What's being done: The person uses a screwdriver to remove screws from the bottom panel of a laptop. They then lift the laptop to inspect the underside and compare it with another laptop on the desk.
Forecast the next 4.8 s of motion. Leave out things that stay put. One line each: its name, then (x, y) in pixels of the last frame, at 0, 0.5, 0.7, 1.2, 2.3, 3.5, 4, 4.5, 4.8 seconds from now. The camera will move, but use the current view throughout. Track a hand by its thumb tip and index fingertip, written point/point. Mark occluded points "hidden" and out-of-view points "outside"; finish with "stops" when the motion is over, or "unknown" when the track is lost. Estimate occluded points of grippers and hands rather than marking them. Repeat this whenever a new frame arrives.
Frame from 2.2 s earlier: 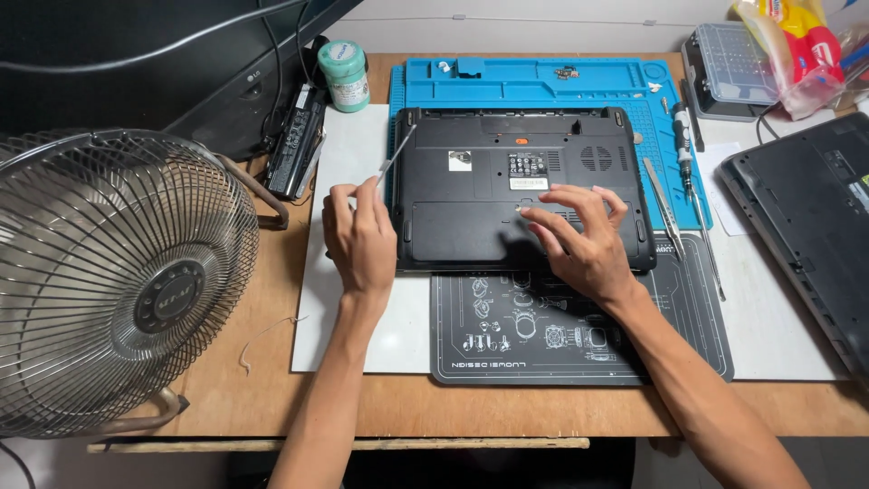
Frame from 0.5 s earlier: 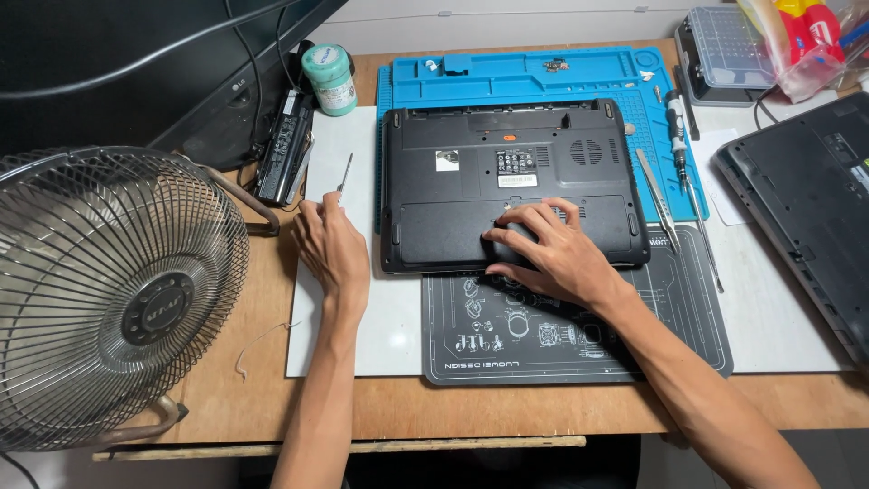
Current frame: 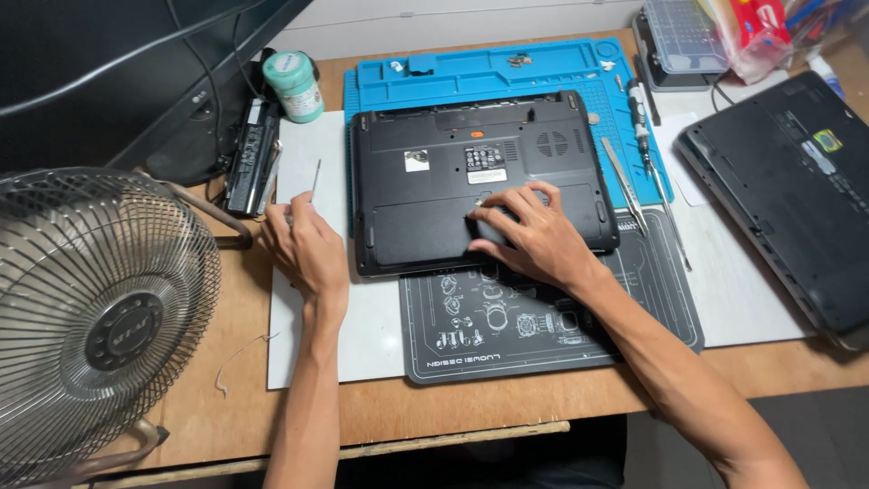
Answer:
thin screwdriver with black and blue handle: (311, 198) (304, 228) stops
slim black laptop with holographic sticker: (794, 197) (794, 197) (794, 197) (794, 197) (794, 197) (819, 195) (810, 206) (757, 221) (698, 204)
left hand: (307, 208)/(310, 199) (475, 184)/(472, 175) (555, 195)/(546, 185) (579, 225)/(567, 211) (695, 174)/(661, 141) (716, 175)/(687, 160) (742, 190)/(699, 169) (708, 193)/(688, 176) (621, 175)/(631, 182)
right hand: (470, 242)/(474, 216) (542, 235)/(545, 212) (589, 268)/(590, 249) (647, 308)/(647, 296) (805, 297)/(859, 292) (846, 314)/outside (822, 314)/(796, 301) (735, 319)/(730, 301) (672, 315)/(686, 275)

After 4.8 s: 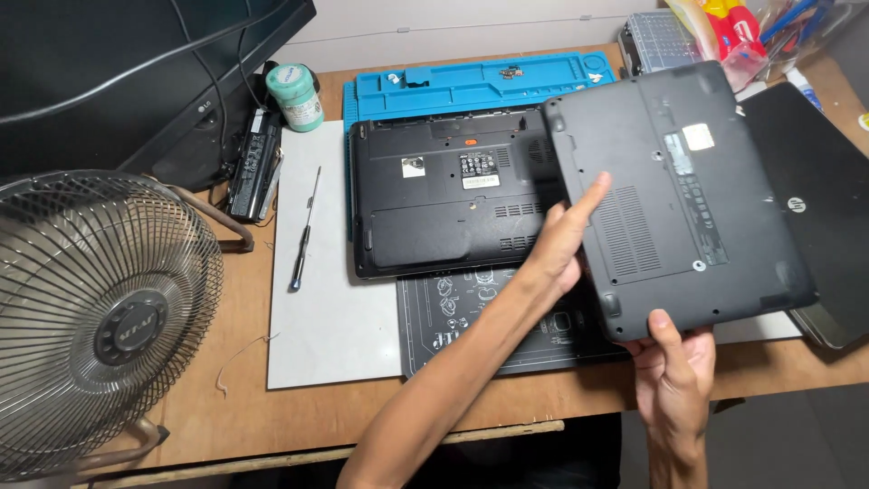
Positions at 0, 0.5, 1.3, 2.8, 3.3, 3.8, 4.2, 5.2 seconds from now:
large black laptop with orange latch: (475, 192) (475, 192) (520, 188) (503, 205) (526, 229) (683, 210) (725, 214) (573, 211)
slim black laptop with holographic sticker: (672, 201) (458, 201) (394, 198) (382, 213) (391, 207) (409, 207) (437, 203) (422, 238)
left hand: (606, 179)/(616, 186) (395, 176)/(410, 181) (325, 184)/(341, 182) (313, 200)/(318, 197) (319, 190)/(332, 187) (345, 180)/(362, 185) (384, 172)/(383, 181) (374, 184)/(354, 216)
right hand: (658, 311)/(670, 274) (604, 269)/(591, 244) (567, 205)/(596, 188) (579, 227)/(572, 230) (627, 271)/(608, 253) (774, 293)/(785, 239) (822, 307)/(826, 257) (665, 284)/(657, 248)

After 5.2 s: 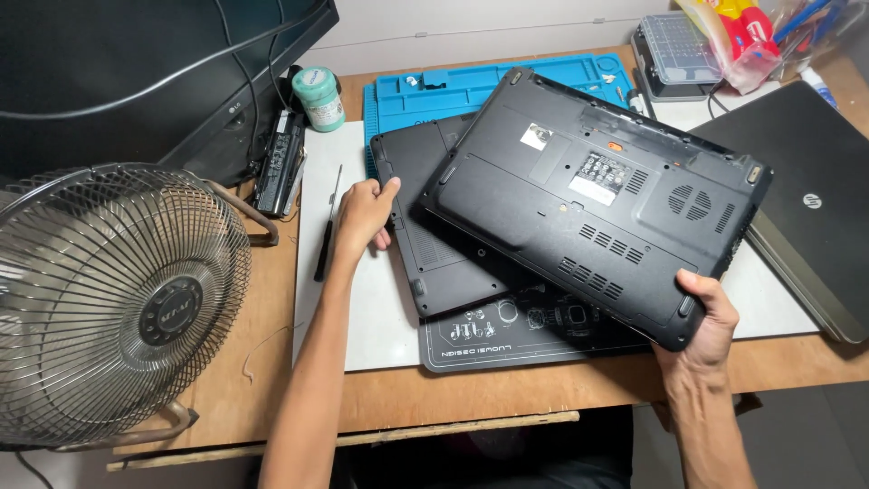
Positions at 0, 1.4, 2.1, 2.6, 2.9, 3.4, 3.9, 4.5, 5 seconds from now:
large black laptop with orange latch: (591, 204) (573, 189) (576, 200) (573, 200) (575, 200) (580, 201) (575, 207) (581, 210) (580, 212)
gray and silver HP laptop: (807, 202) (807, 202) (807, 202) (807, 202) (807, 202) (808, 195) (801, 190) (809, 180) (799, 181)
left hand: (396, 179)/(377, 209) (535, 219)/(528, 208) (540, 221)/(542, 223) (536, 222)/(541, 222) (536, 221)/(540, 222) (539, 221)/(541, 225) (538, 221)/(539, 225) (541, 222)/(538, 228) (543, 223)/(545, 227)
right hand: (682, 275)/(674, 240) (660, 258)/(654, 235) outside outside outside outside outside outside outside

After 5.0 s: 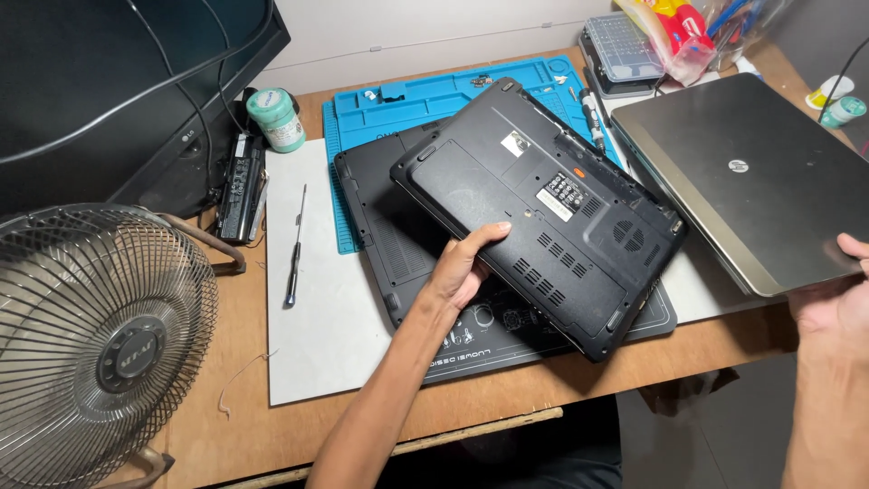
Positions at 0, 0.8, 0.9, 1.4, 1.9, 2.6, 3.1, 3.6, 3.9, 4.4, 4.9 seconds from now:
large black laptop with orange latch: (542, 213) (517, 249) (509, 259) (505, 263) (507, 273) (505, 274) (533, 263) (618, 222) (677, 202) (722, 184) (715, 170)
gray and silver HP laptop: (739, 167) (602, 176) (588, 178) (568, 190) (574, 186) (575, 191) (606, 191) (704, 171) (760, 162) (812, 158) (793, 144)
left hand: (507, 227)/(511, 230) (480, 222)/(497, 230) (478, 219)/(496, 223) (472, 222)/(490, 220) (460, 226)/(496, 218) (478, 234)/(501, 220) (505, 234)/(527, 217) (591, 207)/(606, 204) (650, 192)/(659, 194) (703, 185)/(691, 208) (700, 169)/(652, 197)
right hand: (841, 241)/(844, 223) (708, 240)/(712, 223) (697, 240)/(699, 219) (685, 238)/(683, 229) (709, 214)/(719, 276) (724, 250)/(695, 227) (750, 260)/(731, 232) (833, 264)/(812, 224) outside/(857, 215) outside outside

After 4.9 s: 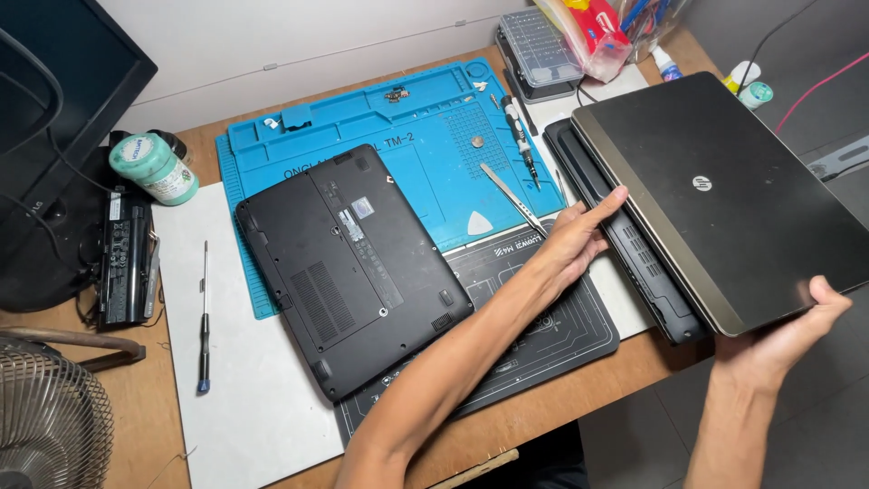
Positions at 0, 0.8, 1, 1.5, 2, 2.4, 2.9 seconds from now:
large black laptop with orange latch: (633, 238) (615, 223) (625, 228) (624, 231) (608, 214) (609, 204) (609, 204)
gray and silver HP laptop: (709, 187) (691, 169) (698, 175) (692, 171) (688, 172) (692, 174) (697, 173)
left hand: (624, 195)/(584, 210) (638, 197)/(600, 204) (639, 195)/(606, 206) (636, 198)/(588, 199) (660, 211)/(604, 190) (664, 217)/(611, 189) (677, 220)/(626, 176)
right hand: (813, 281)/(795, 240) (806, 244)/(774, 216) (827, 237)/(770, 231) (814, 219)/(748, 269) (810, 217)/(755, 266) (807, 220)/(755, 274) (785, 230)/(800, 271)

